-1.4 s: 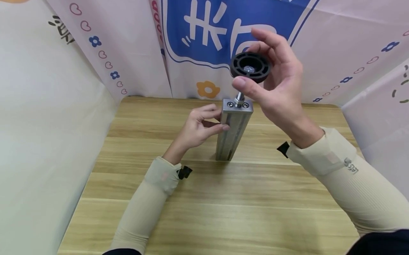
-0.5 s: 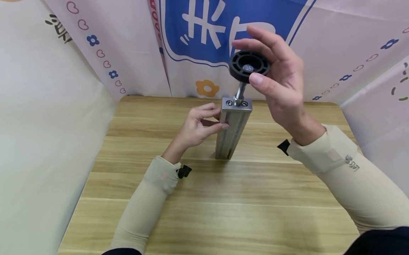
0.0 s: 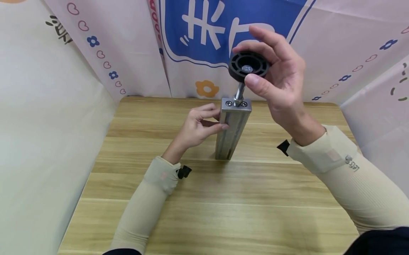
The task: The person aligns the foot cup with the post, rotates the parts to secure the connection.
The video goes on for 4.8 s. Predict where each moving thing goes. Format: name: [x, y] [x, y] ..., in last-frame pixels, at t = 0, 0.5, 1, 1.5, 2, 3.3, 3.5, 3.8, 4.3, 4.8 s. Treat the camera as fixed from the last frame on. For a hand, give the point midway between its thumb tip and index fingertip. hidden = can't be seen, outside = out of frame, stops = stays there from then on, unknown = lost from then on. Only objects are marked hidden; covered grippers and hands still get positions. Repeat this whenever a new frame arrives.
right hand: [242, 54] [234, 55] [235, 55] [243, 54] [235, 55] [248, 53] [245, 52] [240, 54] [229, 62] [245, 56]

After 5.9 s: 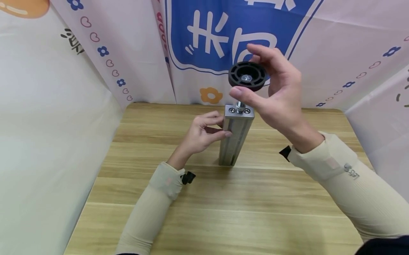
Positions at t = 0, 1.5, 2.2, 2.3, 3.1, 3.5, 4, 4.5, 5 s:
right hand: [234, 68] [244, 64] [231, 73] [232, 75] [246, 67] [247, 68] [236, 69] [235, 69] [246, 65]

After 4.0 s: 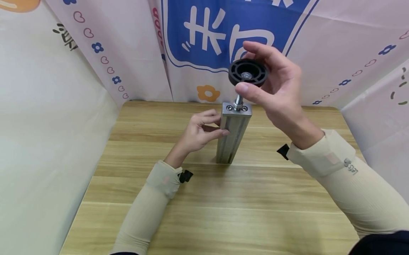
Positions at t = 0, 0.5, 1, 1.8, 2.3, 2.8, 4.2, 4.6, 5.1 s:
left hand: [221, 126] [221, 126] [221, 126] [221, 125] [222, 125] [221, 125] [215, 137] [214, 139] [216, 142]
right hand: [234, 66] [232, 66] [244, 62] [236, 64] [240, 67] [245, 80] [243, 111] stops

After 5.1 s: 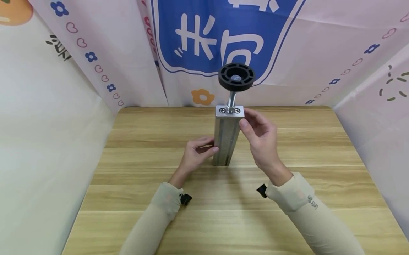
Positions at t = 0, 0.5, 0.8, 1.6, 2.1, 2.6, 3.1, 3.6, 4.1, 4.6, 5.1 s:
black foot cup with threaded stem: [235, 81] [235, 80] [235, 80] [253, 77] [273, 78] [285, 85] [296, 94] [302, 112] [304, 128] [299, 138] [296, 145]
silver aluminum post: [227, 137] [227, 137] [227, 136] [230, 137] [235, 139] [236, 140] [236, 140] [234, 145] [231, 153] [226, 157] [224, 158]
right hand: [233, 115] [232, 114] [232, 114] [240, 114] [249, 115] [255, 119] [259, 123] [262, 133] [264, 144] [260, 149] [258, 154]

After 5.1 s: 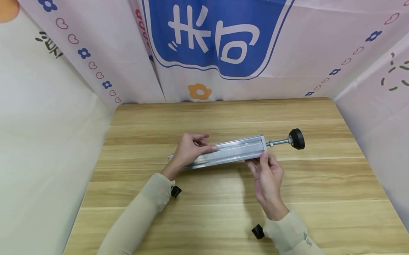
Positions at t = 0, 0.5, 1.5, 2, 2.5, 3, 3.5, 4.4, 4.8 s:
black foot cup with threaded stem: [293, 140] [290, 148] [285, 155] [283, 155] [280, 156] stops
right hand: [255, 149] [254, 155] [252, 159] [250, 160] stops

